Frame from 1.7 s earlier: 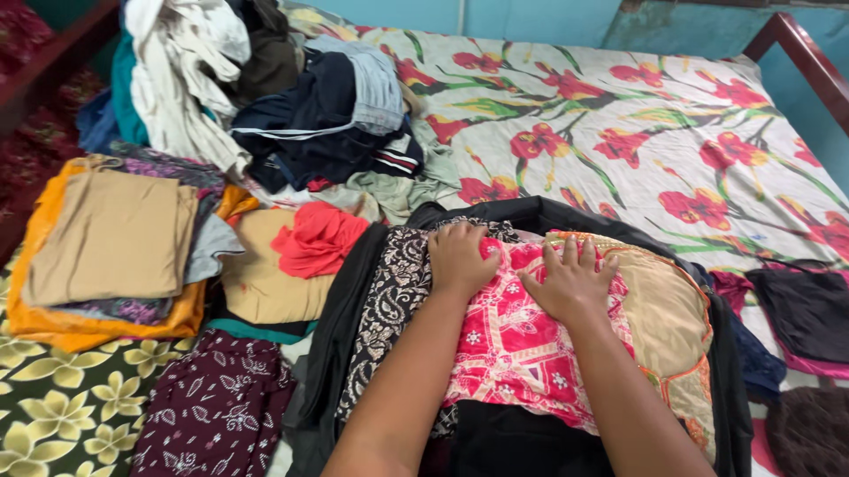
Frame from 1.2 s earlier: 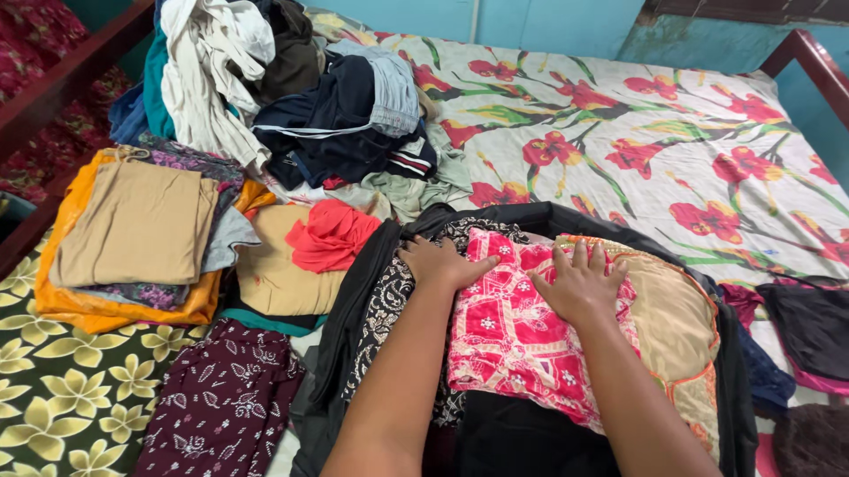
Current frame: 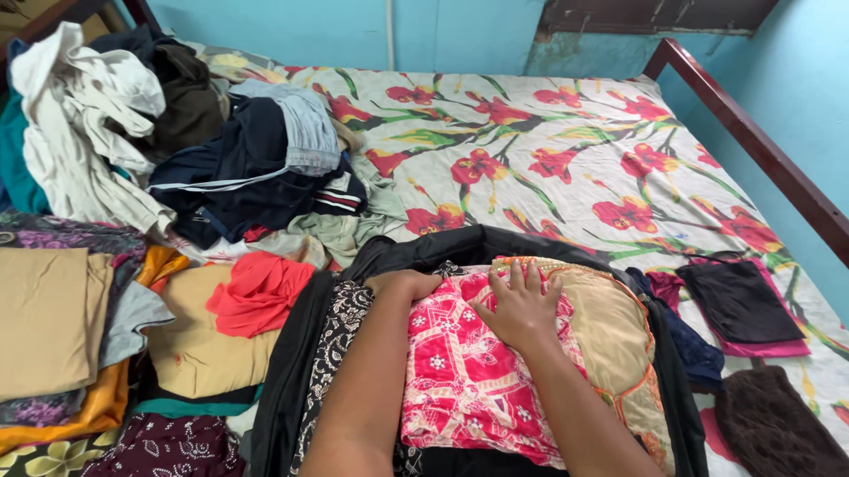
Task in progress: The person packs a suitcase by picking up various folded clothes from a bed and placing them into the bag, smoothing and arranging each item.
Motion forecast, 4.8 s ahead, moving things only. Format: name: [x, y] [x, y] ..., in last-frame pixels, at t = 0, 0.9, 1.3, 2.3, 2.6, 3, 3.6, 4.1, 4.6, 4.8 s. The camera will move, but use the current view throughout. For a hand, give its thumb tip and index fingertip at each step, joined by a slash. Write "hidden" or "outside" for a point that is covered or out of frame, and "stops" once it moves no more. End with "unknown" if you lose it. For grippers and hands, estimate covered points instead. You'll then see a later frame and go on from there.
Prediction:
left hand: [446, 277]/[413, 275] [469, 403]/[462, 348] [439, 449]/[438, 393] outside outside outside outside outside outside outside
right hand: [473, 305]/[495, 269] [496, 326]/[507, 288] outside/[474, 395] outside outside outside outside outside outside outside

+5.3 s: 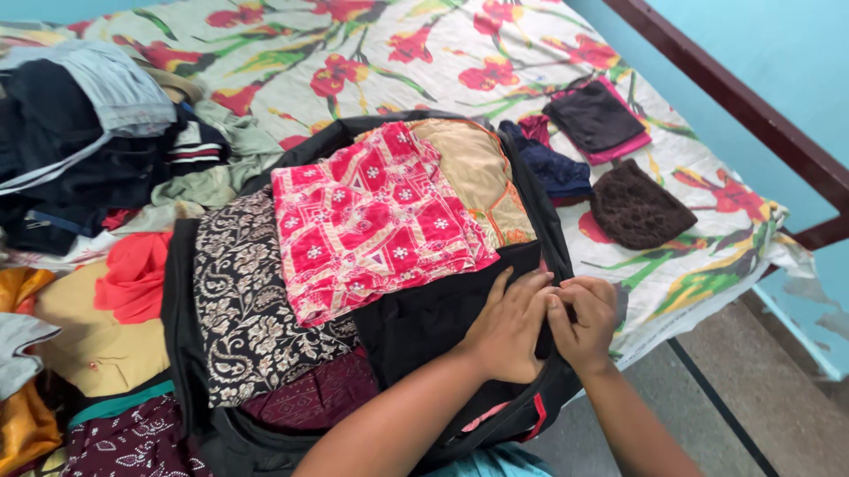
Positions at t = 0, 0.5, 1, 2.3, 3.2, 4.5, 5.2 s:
coral red cloth: [134, 277] [134, 277] [134, 277] [134, 277] [134, 277] [178, 249] outside
left hand: [545, 351]/[551, 290] [462, 366]/[436, 297] [458, 375]/[429, 307] [311, 453]/[291, 419] outside [79, 459]/[81, 427] outside
right hand: [548, 298]/[554, 299] [509, 309]/[489, 242] [487, 310]/[508, 237] [388, 368]/[397, 282] [95, 463]/[83, 417] [197, 251]/[197, 239] [85, 418]/[88, 409]

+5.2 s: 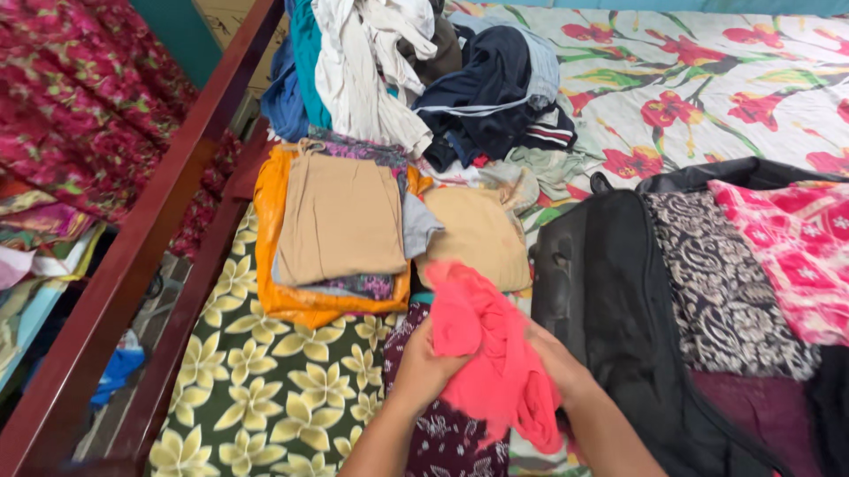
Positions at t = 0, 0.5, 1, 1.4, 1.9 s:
coral red cloth: [491, 351] [519, 469] outside outside outside
left hand: [471, 348]/[458, 306] [462, 434]/[441, 388] outside outside outside
right hand: [521, 320]/[495, 313] [680, 452]/[670, 426] outside outside outside

